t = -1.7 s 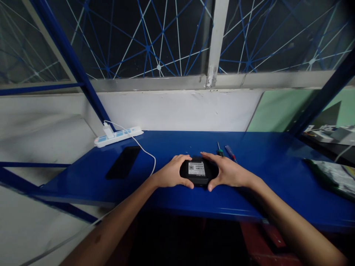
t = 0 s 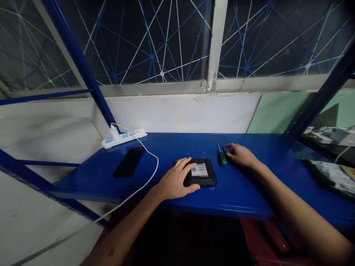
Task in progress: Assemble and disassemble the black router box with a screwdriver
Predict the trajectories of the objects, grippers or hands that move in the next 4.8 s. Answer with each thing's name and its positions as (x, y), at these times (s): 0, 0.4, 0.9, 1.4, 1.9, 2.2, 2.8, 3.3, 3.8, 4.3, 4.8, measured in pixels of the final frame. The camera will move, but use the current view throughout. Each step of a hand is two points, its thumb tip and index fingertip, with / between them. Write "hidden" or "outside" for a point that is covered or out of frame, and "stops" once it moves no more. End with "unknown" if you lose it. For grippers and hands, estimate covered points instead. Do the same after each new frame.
black router box with white label: (201, 173) (200, 174) (200, 174) (201, 174) (200, 174) (200, 173) (200, 172) (200, 173) (200, 173) (198, 172) (196, 167)
screwdriver with red and clear handle: (228, 150) (232, 145) (201, 139) (200, 140) (212, 144) (217, 147) (216, 148) (216, 148) (217, 145) (217, 145) (215, 150)
left hand: (199, 188)/(198, 165) (201, 189)/(197, 165) (200, 190)/(196, 165) (201, 191)/(197, 165) (200, 190)/(196, 165) (199, 188)/(196, 165) (199, 188)/(196, 165) (200, 188)/(196, 165) (200, 188)/(196, 165) (198, 185)/(193, 163) (194, 177)/(188, 160)
right hand: (227, 153)/(224, 147) (232, 136)/(233, 129) (203, 136)/(206, 131) (202, 137)/(206, 132) (216, 137)/(220, 130) (221, 139)/(224, 133) (219, 141)/(222, 135) (218, 142)/(221, 136) (221, 142)/(226, 136) (221, 141)/(226, 135) (218, 141)/(220, 136)

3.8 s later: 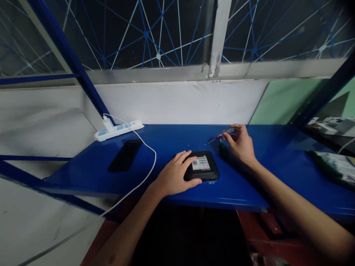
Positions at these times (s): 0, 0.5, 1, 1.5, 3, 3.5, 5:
black router box with white label: (201, 166) (199, 165) (197, 159) stops
screwdriver with red and clear handle: (220, 137) (220, 136) (218, 142) (217, 145) (197, 137) (203, 141) (211, 140)
left hand: (201, 181)/(197, 158) (200, 178)/(194, 156) (195, 170)/(188, 153) (195, 171)/(188, 152) (196, 171)/(188, 154) (197, 171)/(186, 157) (194, 171)/(190, 159)
right hand: (224, 133)/(229, 127) (224, 132)/(230, 126) (221, 132)/(223, 127) (219, 135)/(221, 129) (200, 133)/(203, 129) (210, 133)/(215, 128) (216, 132)/(221, 124)

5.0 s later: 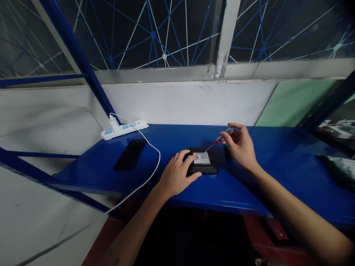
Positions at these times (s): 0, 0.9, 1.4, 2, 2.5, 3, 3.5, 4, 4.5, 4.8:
left hand: (198, 173)/(195, 160) (200, 173)/(192, 144) (202, 178)/(196, 149) (202, 178)/(198, 154) stops

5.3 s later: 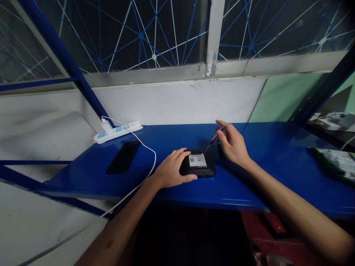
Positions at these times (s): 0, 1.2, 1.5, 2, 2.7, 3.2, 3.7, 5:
right hand: (218, 132)/(215, 122) (213, 137)/(213, 127) (215, 135)/(211, 127) (214, 135)/(211, 125) (216, 134)/(211, 126) (212, 137)/(210, 128) (211, 137)/(211, 128) (211, 138)/(212, 124)

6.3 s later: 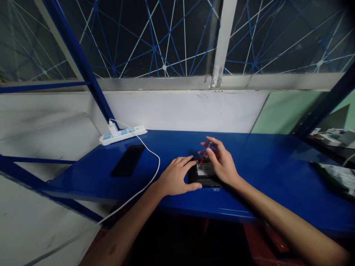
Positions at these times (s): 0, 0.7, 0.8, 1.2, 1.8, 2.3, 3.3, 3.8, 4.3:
screwdriver with red and clear handle: (203, 157) (206, 159) (205, 159) (206, 159) (206, 159) (206, 160) (206, 160) (208, 158) (241, 152)
right hand: (207, 151)/(206, 138) (213, 149)/(209, 138) (210, 150)/(209, 140) (214, 148)/(209, 137) (215, 149)/(209, 139) (211, 150)/(210, 143) (211, 151)/(209, 140) (213, 149)/(214, 136) (240, 136)/(238, 131)

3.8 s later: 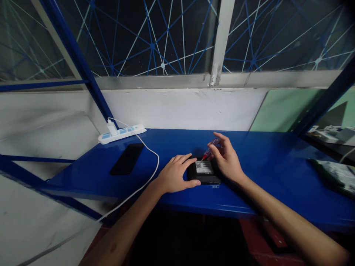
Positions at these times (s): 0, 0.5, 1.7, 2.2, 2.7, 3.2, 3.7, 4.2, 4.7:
screwdriver with red and clear handle: (206, 156) (240, 150) (223, 149) stops
right hand: (211, 147)/(213, 134) (238, 134)/(237, 128) (223, 140)/(227, 131) (224, 140)/(224, 132) (227, 138)/(226, 130) (228, 139)/(226, 130) (224, 140)/(225, 133) (225, 139)/(225, 133) (227, 139)/(226, 131)

